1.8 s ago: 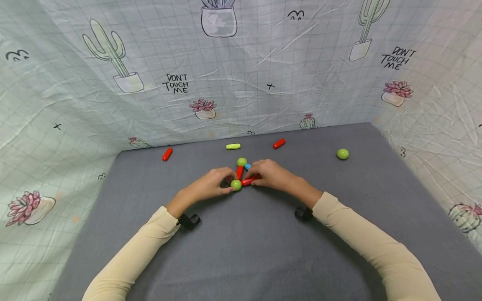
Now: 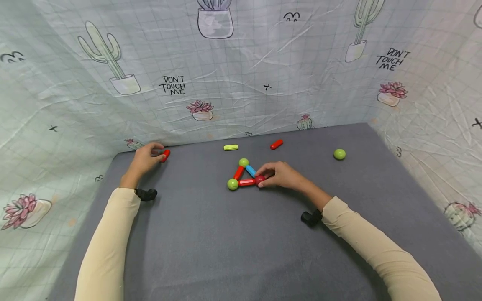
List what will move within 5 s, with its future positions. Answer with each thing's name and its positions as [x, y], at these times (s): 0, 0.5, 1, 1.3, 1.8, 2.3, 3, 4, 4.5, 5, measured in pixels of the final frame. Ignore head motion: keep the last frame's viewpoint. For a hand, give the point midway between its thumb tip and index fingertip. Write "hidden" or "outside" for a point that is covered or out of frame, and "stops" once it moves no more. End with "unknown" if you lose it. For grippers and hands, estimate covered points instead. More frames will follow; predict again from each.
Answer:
red magnetic rod: [165, 156] [165, 155] [166, 154] [166, 155] [168, 155] [178, 153] [186, 156] [190, 154] [189, 153] [186, 150]
left hand: [162, 152] [163, 157] [163, 156] [162, 157] [165, 156] [176, 154] [186, 156] [187, 152] [188, 149] [181, 147]

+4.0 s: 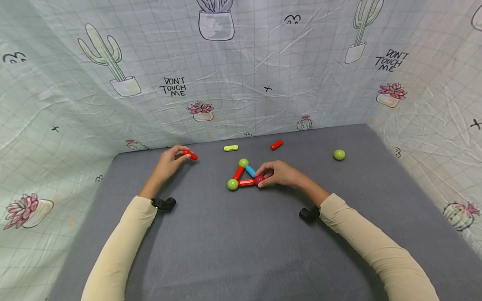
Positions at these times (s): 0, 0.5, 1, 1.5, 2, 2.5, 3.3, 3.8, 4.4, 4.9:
red magnetic rod: [191, 155] [190, 154] [187, 151] [190, 153] [195, 153] [209, 164] [222, 171] [227, 172] [230, 176] [232, 176]
left hand: [188, 153] [188, 150] [181, 148] [187, 150] [194, 151] [209, 163] [221, 171] [226, 173] [229, 176] [231, 176]

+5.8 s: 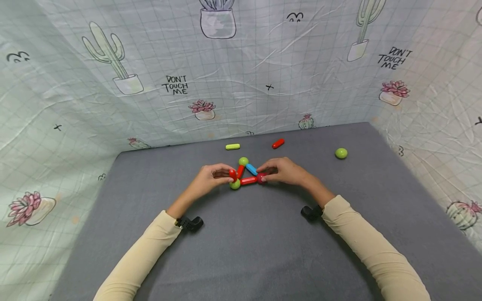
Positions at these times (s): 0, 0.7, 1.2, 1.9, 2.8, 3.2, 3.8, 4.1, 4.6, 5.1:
red magnetic rod: [279, 143] [279, 143] [278, 144] [278, 145] [277, 153] [276, 153] [271, 161] [268, 163] [264, 165] [262, 168]
right hand: [259, 175] [275, 148] [277, 145] [277, 148] [275, 156] [273, 156] [270, 164] [267, 166] [262, 167] [259, 169]

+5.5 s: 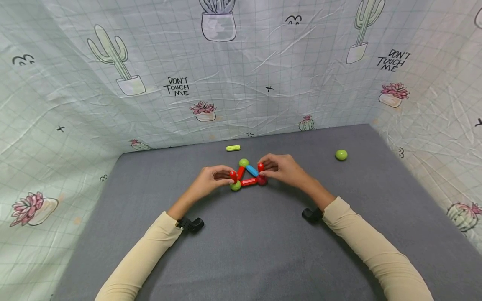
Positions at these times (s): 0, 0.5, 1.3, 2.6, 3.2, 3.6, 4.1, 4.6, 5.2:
yellow-green magnetic rod: [233, 148] [233, 148] [233, 148] [233, 148] [235, 148] [234, 149] [234, 145] [239, 149] [243, 155]
left hand: [233, 179] [233, 179] [235, 177] [231, 143] [235, 146] [234, 148] [235, 143] [238, 148] [241, 154]

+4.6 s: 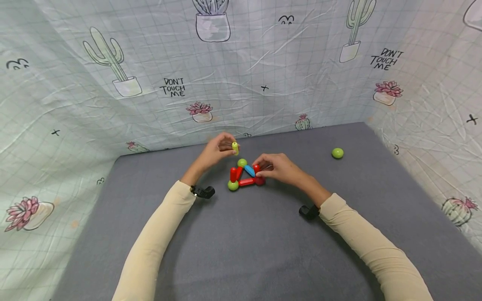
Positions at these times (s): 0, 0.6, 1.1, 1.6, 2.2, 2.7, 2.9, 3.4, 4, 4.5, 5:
yellow-green magnetic rod: [235, 148] [239, 154] stops
left hand: [234, 147] [237, 153] [239, 156] [239, 156] [228, 163] [233, 176] stops
right hand: [254, 172] [254, 172] [254, 172] [254, 171] [254, 171] [254, 171] [254, 171] [265, 161] [308, 146] [324, 147] [334, 153]

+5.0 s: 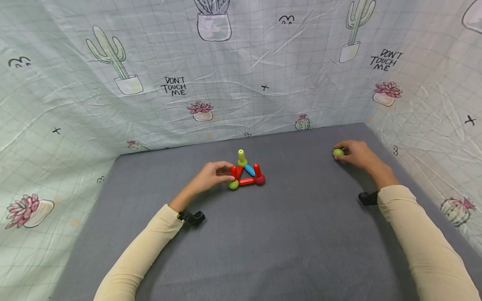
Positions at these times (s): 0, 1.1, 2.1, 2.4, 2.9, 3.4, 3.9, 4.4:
green magnetic ball: [338, 153] [309, 155] [260, 179] [265, 174] [261, 171] [250, 154] [248, 155] [242, 159]
left hand: [234, 175] [233, 173] [235, 162] [232, 167] stops
right hand: [334, 153] [305, 156] [257, 181] [260, 176] [256, 172] [247, 157] [244, 157] [237, 161]

